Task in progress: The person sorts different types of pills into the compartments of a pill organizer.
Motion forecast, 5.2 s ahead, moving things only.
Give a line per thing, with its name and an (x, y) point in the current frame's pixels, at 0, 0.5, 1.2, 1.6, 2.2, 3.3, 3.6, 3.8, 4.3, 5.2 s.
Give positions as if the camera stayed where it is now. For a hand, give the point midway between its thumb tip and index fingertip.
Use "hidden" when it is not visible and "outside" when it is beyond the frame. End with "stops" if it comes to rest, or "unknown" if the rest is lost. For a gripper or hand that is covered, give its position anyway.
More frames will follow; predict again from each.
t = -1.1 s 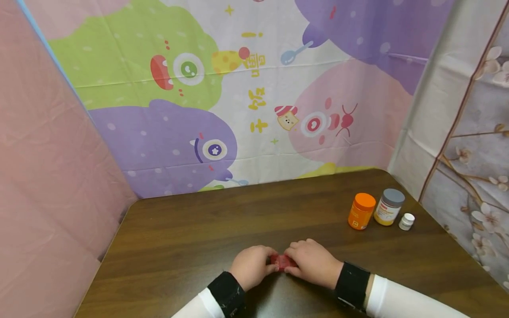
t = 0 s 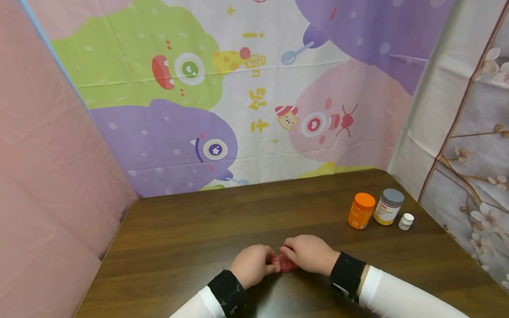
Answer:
grey pill bottle with white and yellow label: (387, 212) (387, 212) (387, 212) (387, 212) (384, 213) (303, 279) (281, 284) (277, 284) (274, 281) (274, 281)
grey bottle cap with orange inside: (393, 197) (393, 197) (393, 197) (393, 197) (391, 196) (308, 262) (286, 269) (281, 270) stops
left hand: (273, 260) (274, 260) (262, 254) (246, 268) (239, 269) (272, 266) (283, 265) (282, 265) (283, 268) (286, 271)
right hand: (282, 249) (280, 244) (296, 235) (371, 193) (374, 193) (293, 255) (273, 262) (269, 265) stops

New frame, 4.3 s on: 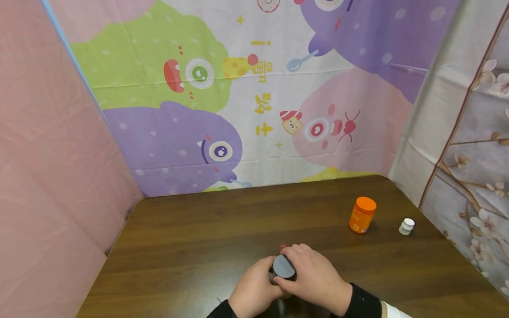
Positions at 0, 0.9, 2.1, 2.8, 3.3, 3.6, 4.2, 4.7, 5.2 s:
grey pill bottle with white and yellow label: (277, 278) (276, 278) (276, 279) (276, 278) (285, 277) (285, 276) (285, 276) (285, 276) (268, 256)
grey bottle cap with orange inside: (283, 267) (283, 266) (283, 268) (283, 268) (326, 252) (342, 256) (351, 252) (355, 250) (355, 250)
left hand: (285, 267) (288, 270) (284, 266) (286, 267) (286, 267) (285, 268) (286, 268) (285, 267) (269, 250)
right hand: (273, 263) (271, 260) (269, 259) (272, 258) (310, 246) (332, 251) (341, 246) (332, 240) (306, 250)

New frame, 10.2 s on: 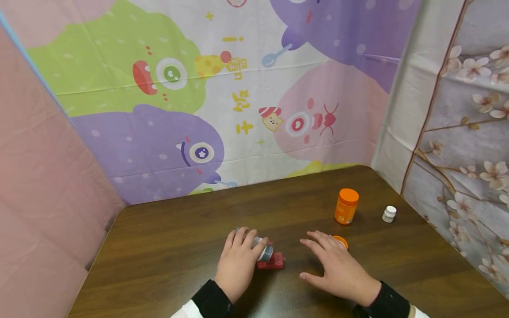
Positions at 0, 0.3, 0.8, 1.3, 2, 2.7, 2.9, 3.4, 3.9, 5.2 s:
grey pill bottle with white and yellow label: (262, 249) (261, 250) (261, 250) (260, 250) (257, 249) (256, 249) (256, 250) (256, 250) (256, 249) (268, 294)
left hand: (259, 245) (258, 245) (258, 245) (257, 245) (254, 245) (253, 245) (253, 246) (253, 246) (253, 246) (268, 284)

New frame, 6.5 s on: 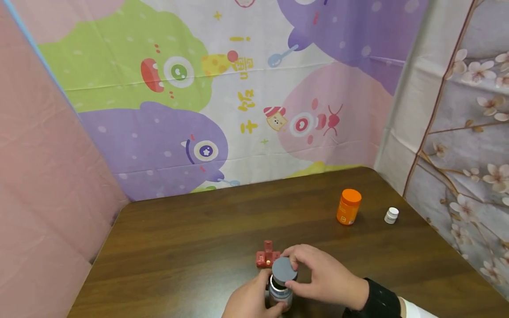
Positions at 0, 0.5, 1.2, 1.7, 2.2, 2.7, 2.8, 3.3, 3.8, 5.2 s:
grey pill bottle with white and yellow label: (279, 292) (278, 297) (279, 300) (278, 299) (276, 300) (277, 299) (277, 299) (278, 298) (279, 297) (372, 215)
grey bottle cap with orange inside: (285, 270) (281, 281) (280, 285) (280, 283) (281, 280) (282, 281) (282, 281) (283, 281) (284, 282) (377, 199)
left hand: (279, 282) (278, 282) (278, 281) (279, 280) (280, 282) (281, 282) (281, 282) (282, 283) (282, 281) (247, 269)
right hand: (288, 270) (275, 276) (270, 277) (269, 275) (267, 274) (271, 278) (271, 277) (274, 277) (274, 276) (363, 195)

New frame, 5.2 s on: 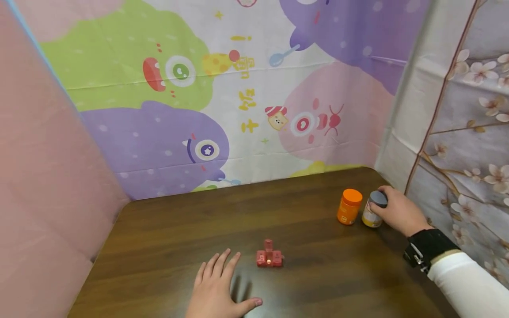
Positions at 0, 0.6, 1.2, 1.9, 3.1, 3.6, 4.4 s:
left hand: (248, 268) (247, 262) (259, 258) (262, 258) stops
right hand: (364, 195) (368, 194) (267, 241) (268, 255) (272, 255) (272, 251) (271, 238)

